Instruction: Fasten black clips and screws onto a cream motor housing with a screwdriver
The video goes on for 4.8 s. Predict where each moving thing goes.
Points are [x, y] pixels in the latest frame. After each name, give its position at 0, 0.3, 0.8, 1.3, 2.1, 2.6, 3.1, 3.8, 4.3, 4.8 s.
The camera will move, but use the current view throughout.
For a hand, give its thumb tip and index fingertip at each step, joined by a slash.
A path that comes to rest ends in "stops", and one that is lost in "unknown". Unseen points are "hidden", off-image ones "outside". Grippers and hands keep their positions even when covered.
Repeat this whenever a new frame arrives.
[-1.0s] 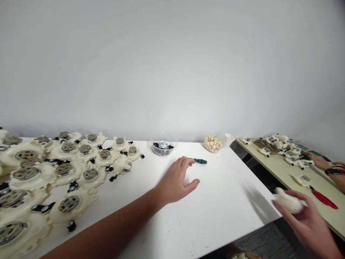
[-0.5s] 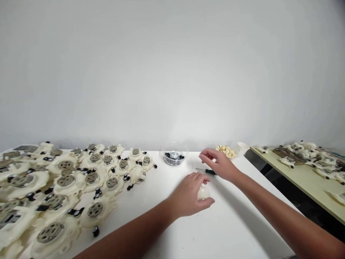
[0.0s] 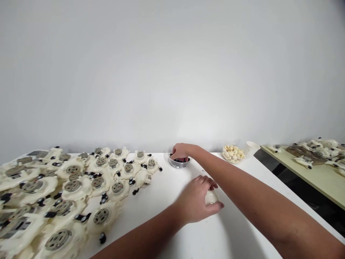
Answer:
cream motor housing: [211, 197] [211, 198] [213, 197] [213, 197] [213, 198] [213, 197] [208, 190] stops
small black clip: hidden hidden hidden hidden hidden hidden [184, 155] [205, 164] [204, 169] [203, 170]
left hand: [222, 207]/[216, 192] [223, 207]/[217, 193] [225, 206]/[217, 195] [225, 207]/[218, 195] [225, 207]/[218, 196] [225, 207]/[219, 195] [218, 194]/[211, 187] [211, 178]/[207, 177] [202, 169]/[201, 180] [203, 168]/[200, 174]
right hand: [172, 161]/[176, 160] [174, 160]/[175, 159] [184, 156]/[184, 151] [185, 154]/[185, 152] [187, 149]/[183, 147] [181, 157]/[180, 157] [185, 160]/[182, 159] [210, 163]/[206, 166] [208, 171]/[203, 170] [213, 167]/[203, 163]

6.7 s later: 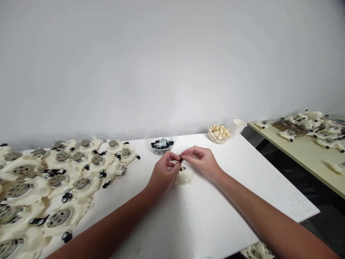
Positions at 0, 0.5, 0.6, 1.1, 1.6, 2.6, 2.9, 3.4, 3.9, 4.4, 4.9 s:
right hand: [184, 157]/[182, 155] [184, 157]/[181, 155] [185, 157]/[182, 155] [184, 156]/[183, 156] [185, 158]/[183, 158] [184, 158]/[183, 159] [183, 158]/[183, 161] [183, 158]/[183, 162] [185, 157]/[182, 157] [183, 159]/[183, 159] [185, 158]/[185, 161]

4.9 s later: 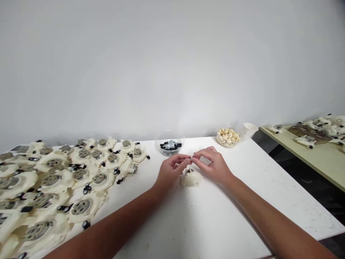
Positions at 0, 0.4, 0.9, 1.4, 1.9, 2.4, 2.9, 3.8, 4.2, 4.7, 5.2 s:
right hand: [193, 159]/[193, 162] [193, 159]/[193, 164] [196, 157]/[193, 164] [193, 161]/[191, 161] [194, 160]/[190, 159] [193, 159]/[191, 160] [193, 162]/[191, 156] [245, 146]/[258, 157] [222, 153]/[230, 160] [195, 157]/[195, 163] [197, 160]/[198, 169]

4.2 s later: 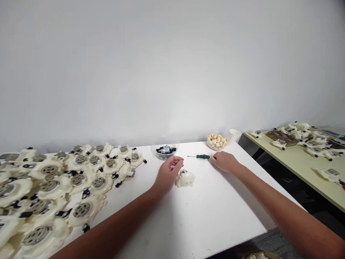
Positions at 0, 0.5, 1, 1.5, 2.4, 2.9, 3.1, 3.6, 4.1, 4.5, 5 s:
small black clip: [182, 160] [183, 161] [185, 163] [183, 161] [188, 165] [186, 162] [186, 162] [186, 162] [186, 164] [186, 164] [185, 161]
left hand: [182, 161]/[183, 162] [183, 162]/[184, 162] [185, 163]/[186, 164] [183, 162]/[184, 162] [188, 165]/[188, 166] [186, 163]/[186, 164] [185, 162]/[185, 163] [186, 163]/[186, 164] [187, 164]/[187, 164] [187, 165]/[187, 165] [184, 162]/[185, 159]
right hand: [213, 156]/[219, 162] [189, 160]/[189, 165] [191, 162]/[191, 170] [186, 166]/[185, 171] [185, 171]/[194, 174] [190, 161]/[192, 170] [190, 161]/[191, 170] [189, 161]/[188, 168] [189, 161]/[187, 168] [188, 163]/[187, 169] [195, 155]/[194, 163]

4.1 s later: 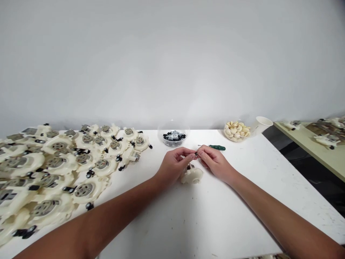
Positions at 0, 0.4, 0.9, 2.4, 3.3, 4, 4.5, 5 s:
cream motor housing: [192, 175] [192, 175] [192, 175] [192, 175] [192, 175] [205, 184] [202, 170] [216, 146]
green-handled screwdriver: [215, 147] [215, 147] [215, 147] [215, 147] [219, 166] [217, 153] [223, 189] [210, 159]
small black clip: [196, 155] [196, 155] [194, 151] [195, 153] [191, 150] [206, 177] [188, 148] [191, 150]
left hand: [197, 155]/[196, 154] [196, 156]/[197, 155] [193, 152]/[194, 149] [196, 154]/[195, 153] [190, 150]/[191, 149] [202, 180]/[208, 180] [187, 149]/[188, 149] [191, 149]/[192, 148]
right hand: [199, 151]/[196, 159] [198, 154]/[196, 160] [207, 145]/[205, 154] [197, 154]/[197, 154] [211, 173]/[224, 176] [211, 156]/[212, 156] [213, 205]/[210, 198] [202, 156]/[203, 155]

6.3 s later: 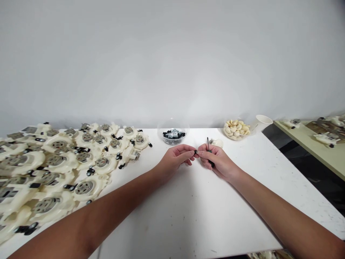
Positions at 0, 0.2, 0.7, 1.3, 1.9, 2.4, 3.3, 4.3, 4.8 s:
small black clip: [196, 153] [196, 152] [196, 153] [195, 155] [195, 153] [195, 152] [195, 154] [185, 145] [187, 145]
small silver screw: [198, 153] [198, 153] [198, 154] [197, 156] [197, 154] [197, 153] [197, 155] [187, 145] [189, 146]
left hand: [196, 152]/[196, 152] [196, 154]/[196, 151] [197, 155]/[197, 152] [197, 156]/[196, 154] [196, 155]/[194, 154] [196, 154]/[196, 151] [197, 157]/[197, 154] [186, 146]/[186, 145] [187, 146]/[187, 146]

